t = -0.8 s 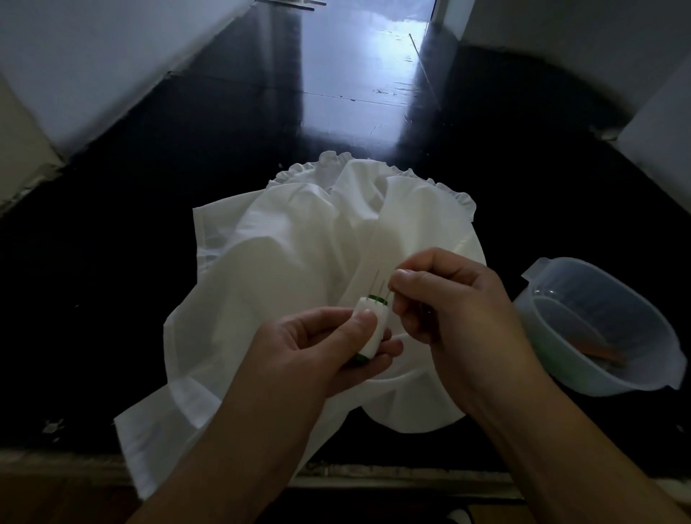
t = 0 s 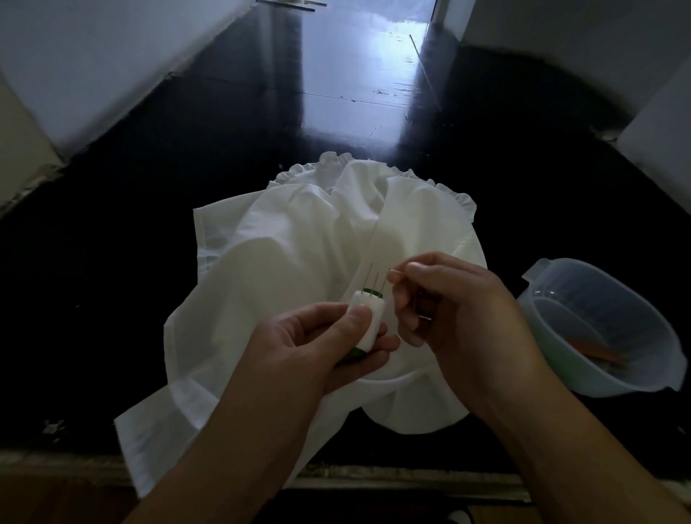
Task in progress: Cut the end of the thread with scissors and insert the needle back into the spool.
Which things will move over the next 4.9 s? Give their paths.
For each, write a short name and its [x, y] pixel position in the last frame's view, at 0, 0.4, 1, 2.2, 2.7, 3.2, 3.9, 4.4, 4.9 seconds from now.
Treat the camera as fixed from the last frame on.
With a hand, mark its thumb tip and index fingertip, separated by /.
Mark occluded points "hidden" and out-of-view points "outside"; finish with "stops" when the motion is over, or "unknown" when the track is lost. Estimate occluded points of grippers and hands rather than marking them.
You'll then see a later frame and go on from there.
left hand: [361, 312]/[373, 314] [364, 311]/[388, 322] [373, 323]/[387, 331] [369, 320]/[383, 333] [365, 308]/[380, 314] [367, 312]/[373, 313] [358, 307]/[364, 307] [368, 312]/[373, 312] [365, 312]/[375, 313]
right hand: [406, 275]/[387, 286] [387, 287]/[385, 298] [390, 292]/[390, 300] [394, 285]/[398, 290] [393, 281]/[385, 290] [399, 281]/[396, 292] [393, 276]/[388, 284] [396, 281]/[394, 290] [394, 284]/[391, 296]

